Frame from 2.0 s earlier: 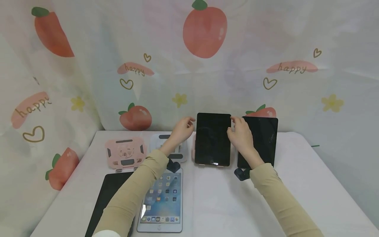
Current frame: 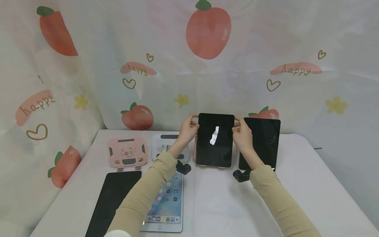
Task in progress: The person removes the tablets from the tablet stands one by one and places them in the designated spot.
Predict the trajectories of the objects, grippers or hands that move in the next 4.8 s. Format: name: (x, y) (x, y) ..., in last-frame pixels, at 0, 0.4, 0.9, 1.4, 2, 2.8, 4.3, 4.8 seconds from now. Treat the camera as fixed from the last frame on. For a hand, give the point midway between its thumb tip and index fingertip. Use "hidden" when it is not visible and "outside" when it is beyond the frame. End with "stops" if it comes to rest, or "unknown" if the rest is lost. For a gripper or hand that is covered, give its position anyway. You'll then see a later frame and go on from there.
black tablet: (215, 140) (216, 140) (216, 140) (218, 142) (218, 154) (217, 174) (217, 192) (216, 195)
left hand: (205, 120) (206, 120) (206, 121) (206, 122) (207, 133) (205, 150) (204, 164) (203, 168)
right hand: (241, 121) (240, 124) (242, 125) (244, 126) (246, 138) (245, 154) (242, 169) (241, 171)

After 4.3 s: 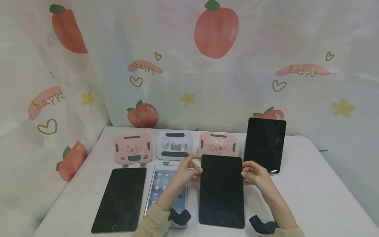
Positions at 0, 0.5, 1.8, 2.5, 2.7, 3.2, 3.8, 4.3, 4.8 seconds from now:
black tablet: (221, 190) (221, 193) (218, 198) stops
left hand: (209, 163) (208, 166) (206, 171) (204, 171) (205, 170) (207, 169) (213, 172) (223, 172) (232, 163)
right hand: (247, 168) (246, 170) (242, 176) (241, 175) (241, 175) (244, 173) (250, 168) (256, 165) (270, 154)

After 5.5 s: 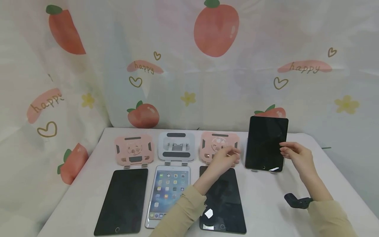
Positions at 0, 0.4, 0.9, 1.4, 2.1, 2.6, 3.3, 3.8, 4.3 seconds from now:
left hand: (245, 153) (246, 147) (248, 139) (251, 129) (255, 126) (255, 126) (258, 127) (259, 128) (261, 129)
right hand: (287, 145) (294, 139) (295, 132) (295, 128) (293, 127) (292, 127) (294, 127) (299, 127) (302, 129)

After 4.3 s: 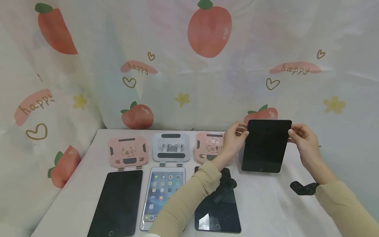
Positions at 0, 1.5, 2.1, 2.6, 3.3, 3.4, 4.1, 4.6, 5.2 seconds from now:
black tablet: (266, 145) (273, 178) (274, 188) (273, 194) (273, 197) (273, 198) (272, 201) (271, 204) (270, 204)
left hand: (254, 129) (259, 156) (257, 164) (256, 170) (255, 174) (254, 174) (250, 176) stops
right hand: (293, 128) (299, 154) (295, 163) unknown

